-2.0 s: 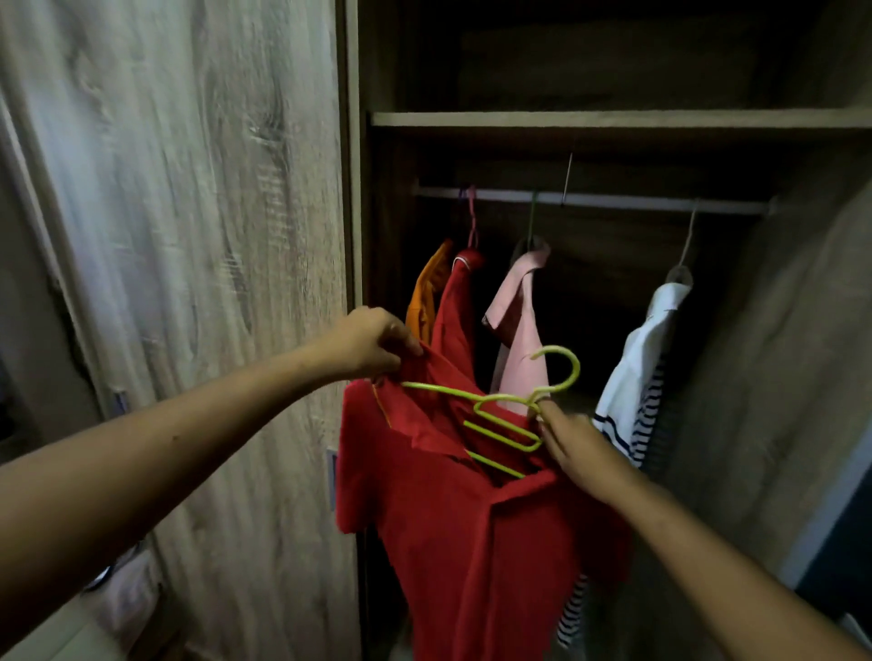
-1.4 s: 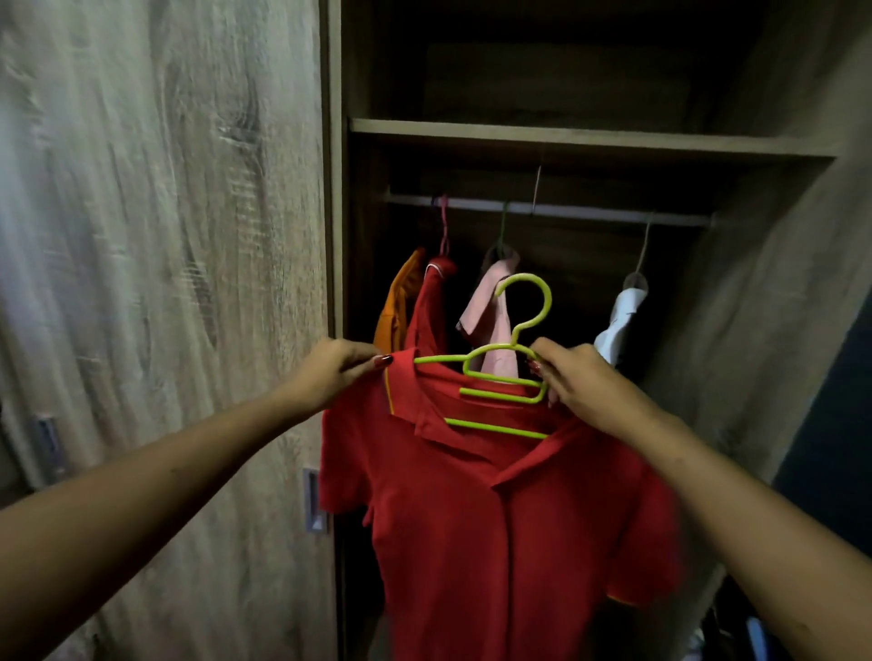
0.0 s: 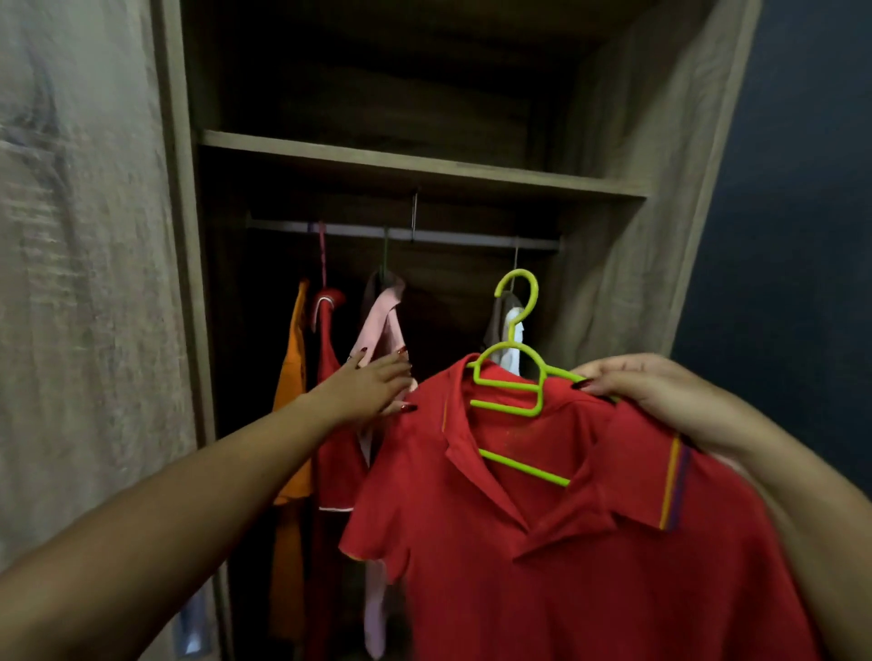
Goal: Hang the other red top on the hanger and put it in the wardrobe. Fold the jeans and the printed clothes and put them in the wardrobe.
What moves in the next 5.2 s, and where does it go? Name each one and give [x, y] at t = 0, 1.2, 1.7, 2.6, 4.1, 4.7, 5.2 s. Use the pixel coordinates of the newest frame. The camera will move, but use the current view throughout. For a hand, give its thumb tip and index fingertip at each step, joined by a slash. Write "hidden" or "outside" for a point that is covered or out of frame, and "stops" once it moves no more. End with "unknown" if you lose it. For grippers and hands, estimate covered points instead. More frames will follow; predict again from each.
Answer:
red polo shirt: [572, 545] [476, 408] [482, 442] hidden hidden hidden hidden
lime green hanger: [510, 371] [469, 278] [477, 273] hidden hidden hidden hidden
left hand: [408, 403]/[409, 378] [421, 376]/[417, 331] [412, 385]/[405, 337] unknown
right hand: [579, 388]/[558, 386] [472, 306]/[472, 305] [445, 330]/[444, 302] outside outside outside outside

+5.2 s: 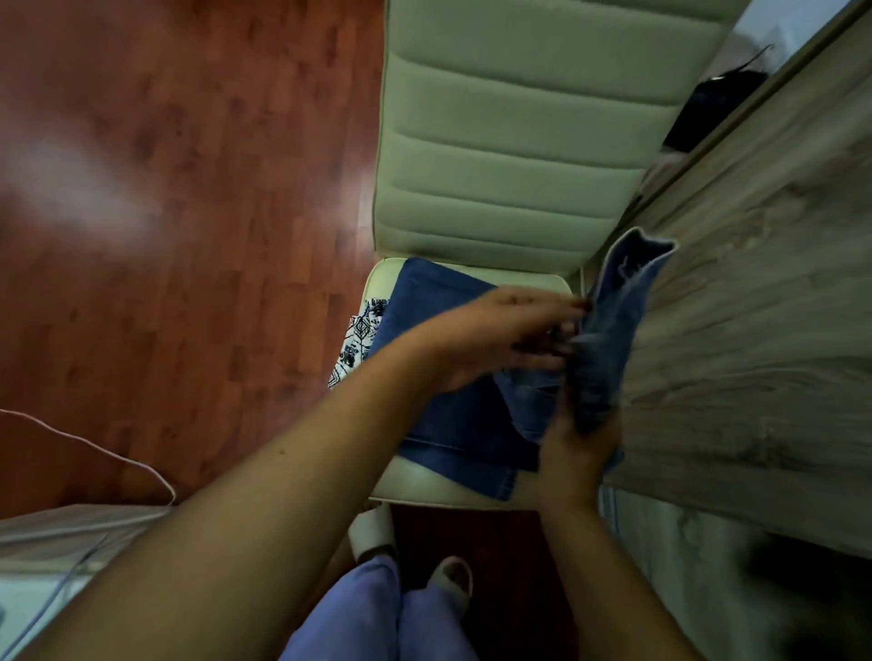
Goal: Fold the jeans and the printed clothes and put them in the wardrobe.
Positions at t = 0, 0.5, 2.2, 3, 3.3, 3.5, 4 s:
blue jeans: [545, 388] [610, 403] [578, 359] [440, 356] [464, 363] [479, 367] [467, 373]
left hand: [559, 303]/[576, 303] [647, 250]/[646, 300] [599, 108]/[613, 214] [365, 293]/[367, 276] [430, 288]/[414, 274] [495, 305]/[481, 299] [424, 334]/[386, 317]
right hand: [579, 383]/[592, 370] [632, 393]/[638, 381] [617, 360]/[648, 319] [449, 393]/[466, 356] [473, 387]/[481, 357] [517, 362]/[501, 353] [510, 378]/[519, 372]

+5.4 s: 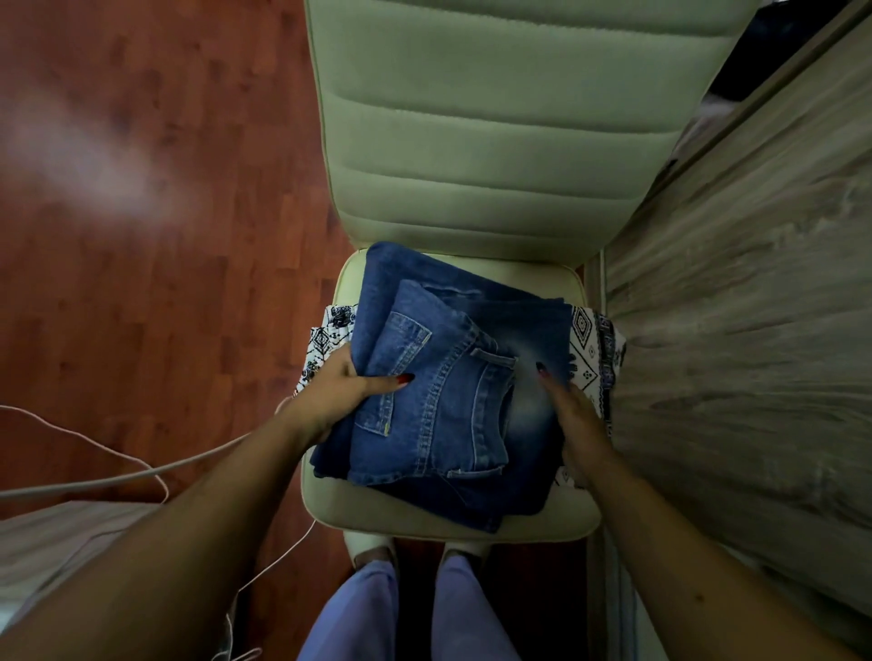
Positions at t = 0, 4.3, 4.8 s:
blue jeans: [443, 388] [427, 488] [427, 488]
black and white elephant-print garment: [593, 354] [421, 362] [472, 356]
left hand: [409, 386]/[403, 350] [324, 252]/[331, 254] [401, 271]/[391, 280]
right hand: [533, 372]/[525, 377] [527, 430]/[530, 428] [567, 412]/[563, 416]

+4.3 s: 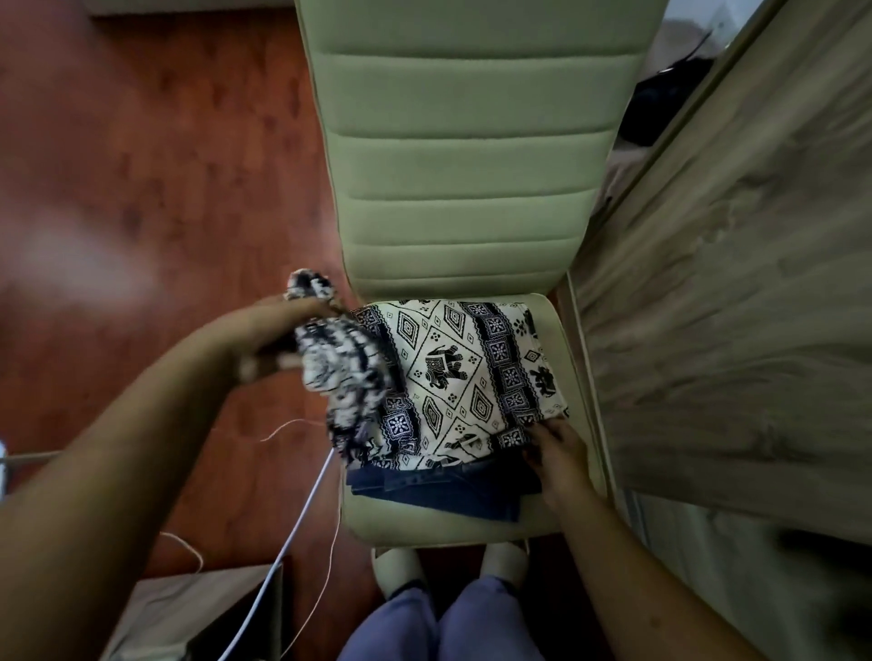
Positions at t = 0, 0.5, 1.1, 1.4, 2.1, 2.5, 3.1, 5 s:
blue jeans: [443, 488] [443, 488] [443, 488] [443, 488] [443, 488] [369, 421] [375, 354] hidden
black and white elephant-print garment: [436, 382] [470, 370] [461, 369] [462, 388] [465, 390] [462, 398] [458, 408] hidden
left hand: [338, 310]/[342, 311] [409, 315]/[401, 323] [422, 391]/[405, 376] [392, 427]/[399, 391] [425, 433]/[400, 379] [402, 380]/[369, 371] [421, 383]/[409, 375] unknown
right hand: [529, 428]/[530, 426] [559, 410]/[557, 414] [525, 356]/[535, 360] [523, 425]/[527, 415] [513, 402]/[517, 401] [516, 407]/[538, 395] [493, 410]/[503, 408] unknown

